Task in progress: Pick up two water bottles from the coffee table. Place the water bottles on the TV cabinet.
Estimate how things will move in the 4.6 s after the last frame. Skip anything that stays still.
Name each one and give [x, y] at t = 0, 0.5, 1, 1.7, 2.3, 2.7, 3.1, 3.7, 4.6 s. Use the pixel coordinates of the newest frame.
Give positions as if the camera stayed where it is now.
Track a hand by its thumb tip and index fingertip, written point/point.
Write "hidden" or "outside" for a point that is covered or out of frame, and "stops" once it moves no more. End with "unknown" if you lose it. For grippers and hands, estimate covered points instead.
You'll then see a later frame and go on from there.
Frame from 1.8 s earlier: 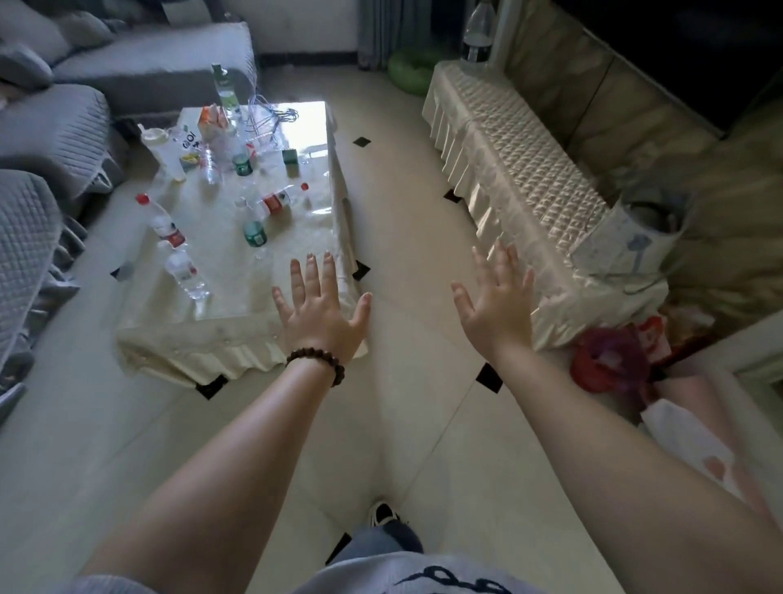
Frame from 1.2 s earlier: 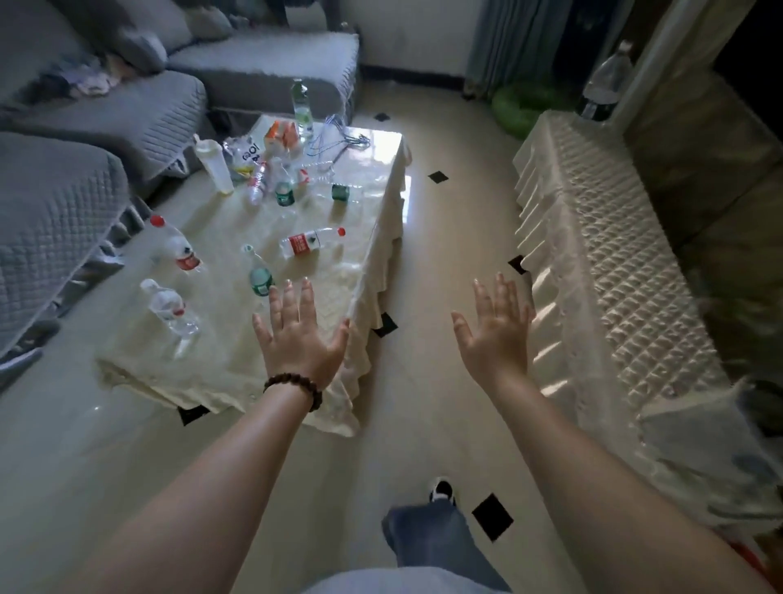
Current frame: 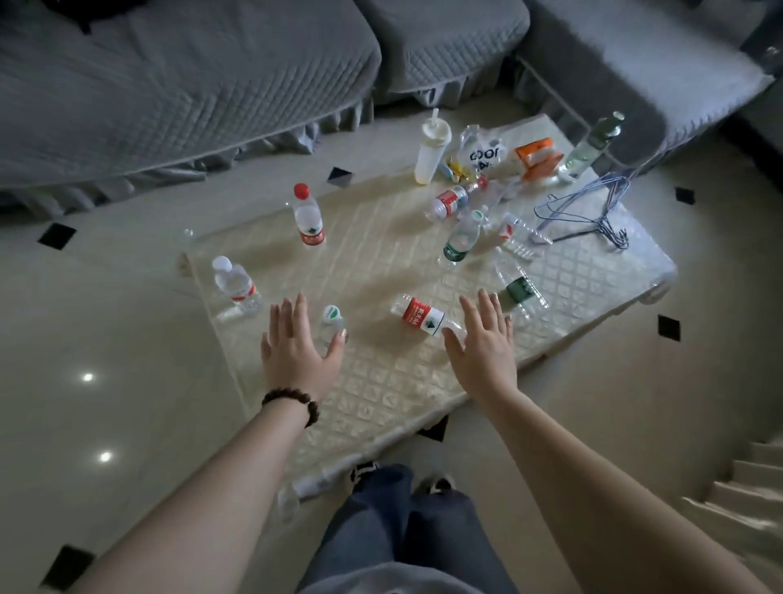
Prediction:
green-label water bottle: [332, 326] [332, 326] [346, 319] [357, 336] [351, 337] [355, 329] [387, 265] [560, 281] outside
red-cap red-label water bottle: [426, 317] [426, 317] [426, 317] [426, 318] [424, 326] [423, 303] [471, 233] [676, 326] outside
left hand: [340, 332]/[298, 294] [358, 321]/[306, 313] [366, 316]/[337, 305] [377, 334]/[347, 321] [370, 334]/[340, 323] [378, 321]/[347, 321] [417, 264]/[379, 251] [602, 298]/[554, 254] outside
right hand: [448, 324]/[465, 293] [420, 299]/[420, 275] [436, 306]/[418, 284] [433, 329]/[424, 298] [402, 331]/[427, 295] [409, 303]/[424, 275] [456, 239]/[484, 198] [658, 314]/[729, 296] outside

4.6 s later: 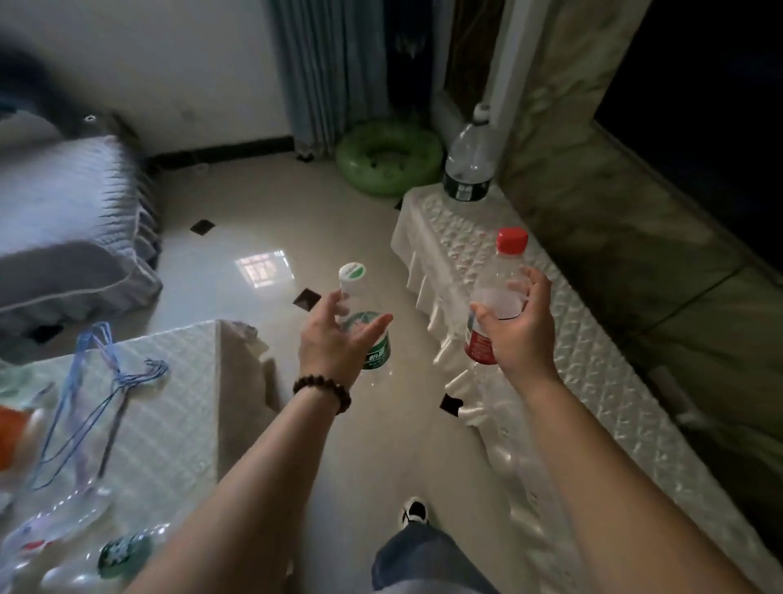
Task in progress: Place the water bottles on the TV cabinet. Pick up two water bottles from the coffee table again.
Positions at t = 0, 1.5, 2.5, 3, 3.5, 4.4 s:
green-label water bottle: [363, 321] [488, 180] [506, 190] [504, 184] [504, 184] hidden
red-cap red-label water bottle: [497, 299] [531, 191] [530, 205] [529, 198] [529, 198] hidden
left hand: [389, 315]/[352, 296] [497, 181]/[493, 174] [513, 195]/[502, 177] [486, 142]/[476, 127] [427, 128]/[403, 114] [200, 418]/[134, 456]
right hand: [471, 304]/[516, 269] [522, 185]/[548, 188] [514, 204]/[551, 201] [517, 154]/[546, 145] [475, 134]/[485, 123] [242, 327]/[215, 306]

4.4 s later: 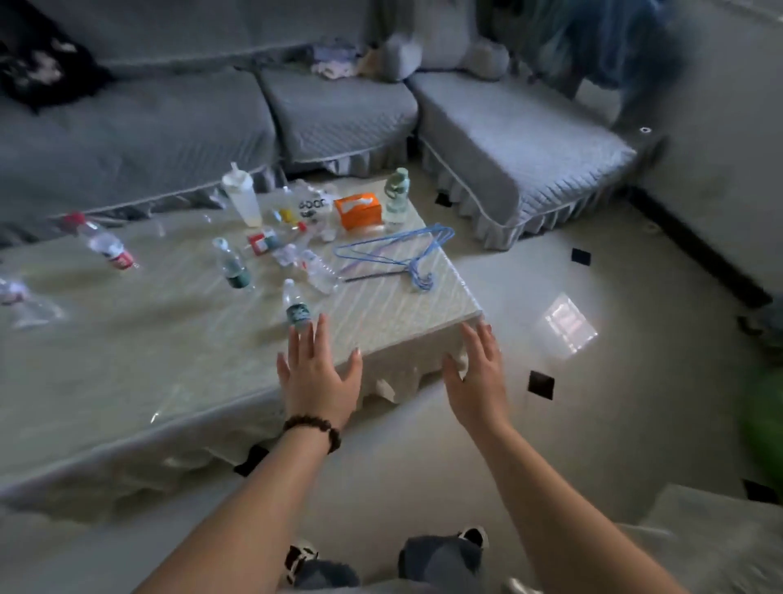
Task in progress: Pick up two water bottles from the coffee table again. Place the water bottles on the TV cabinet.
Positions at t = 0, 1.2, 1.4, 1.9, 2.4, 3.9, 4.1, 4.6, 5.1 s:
white-cap clear bottle with red and white label: [24, 301] [24, 301] [24, 301] [24, 301] [30, 302] [72, 207] [90, 242] [188, 369] [462, 591]
red-cap red-label water bottle: [104, 244] [104, 244] [104, 244] [104, 244] [103, 243] [114, 239] [122, 301] [184, 503] outside
left hand: [354, 351]/[320, 316] outside outside [18, 276]/outside [25, 283]/outside [29, 197]/[46, 166] [37, 242]/[79, 204] [127, 399]/[211, 332] outside/[504, 560]
right hand: [445, 357]/[459, 324] [47, 263]/[59, 244] [41, 253]/[53, 237] [55, 261]/[81, 236] [77, 244]/[91, 227] [63, 222]/[112, 210] [71, 280]/[124, 277] [138, 474]/[191, 518] outside

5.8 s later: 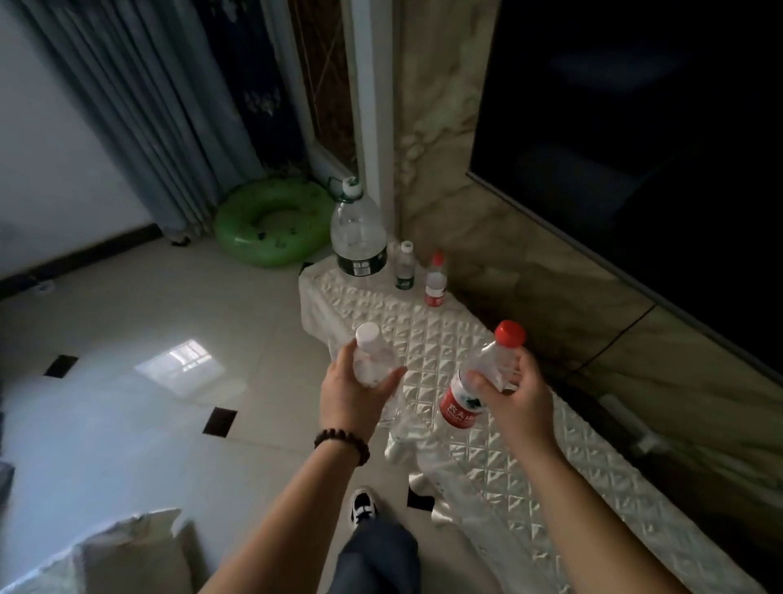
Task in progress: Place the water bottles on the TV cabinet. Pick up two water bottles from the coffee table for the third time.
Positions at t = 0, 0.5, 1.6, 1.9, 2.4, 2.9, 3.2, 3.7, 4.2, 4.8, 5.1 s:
white-cap clear bottle with red and white label: [377, 367] [347, 291] [347, 280] stops
red-cap red-label water bottle: [481, 376] [412, 292] [375, 282] stops
left hand: [406, 367]/[365, 347] [364, 291]/[341, 279] [361, 276]/[335, 265] [347, 267]/[320, 257] [305, 248]/[270, 236] [191, 327]/[130, 335] [89, 458]/outside outside unknown
right hand: [467, 373]/[495, 344] [399, 288]/[420, 268] [359, 286]/[378, 271] [361, 269]/[382, 253] [352, 237]/[362, 217] [246, 285]/[245, 263] [148, 378]/[138, 350] outside outside outside outside

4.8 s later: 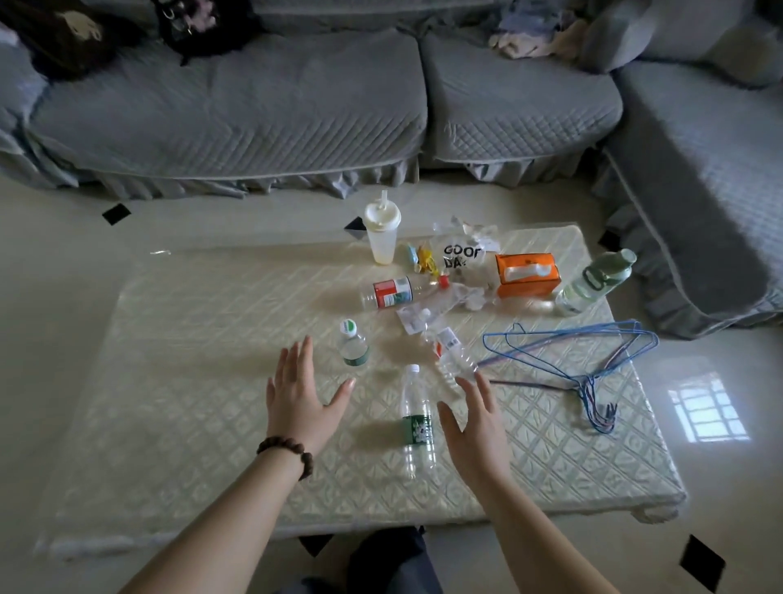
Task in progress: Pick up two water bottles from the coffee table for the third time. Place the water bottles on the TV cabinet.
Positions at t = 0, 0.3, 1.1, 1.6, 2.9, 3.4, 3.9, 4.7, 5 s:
green-label water bottle: [354, 347] [354, 347] [352, 336] [443, 374] hidden hidden hidden outside outside
green-label water bottle: [417, 421] [417, 421] [419, 395] [531, 465] hidden hidden hidden outside outside
left hand: [351, 375]/[305, 331] [371, 351]/[333, 313] [369, 342]/[347, 318] [468, 401]/[449, 344] unknown
right hand: [440, 403]/[456, 375] [412, 387]/[437, 363] [406, 382]/[442, 364] [504, 447]/[586, 448] unknown

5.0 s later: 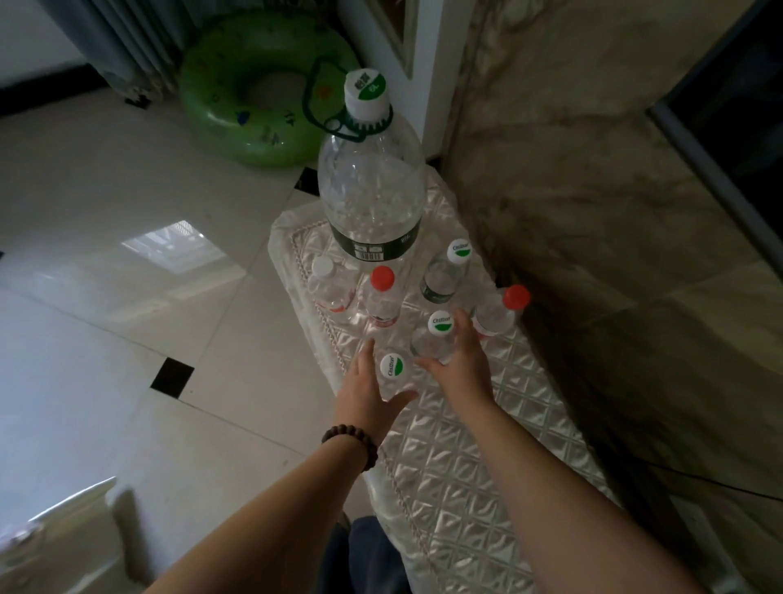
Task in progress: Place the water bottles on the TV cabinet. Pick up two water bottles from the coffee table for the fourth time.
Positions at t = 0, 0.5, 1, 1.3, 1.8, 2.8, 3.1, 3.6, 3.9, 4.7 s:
left hand: [417, 388]/[372, 335] [374, 416]/[318, 354] [25, 592]/outside outside unknown
right hand: [415, 356]/[452, 310] [430, 389]/[477, 329] [198, 499]/[241, 370] outside unknown

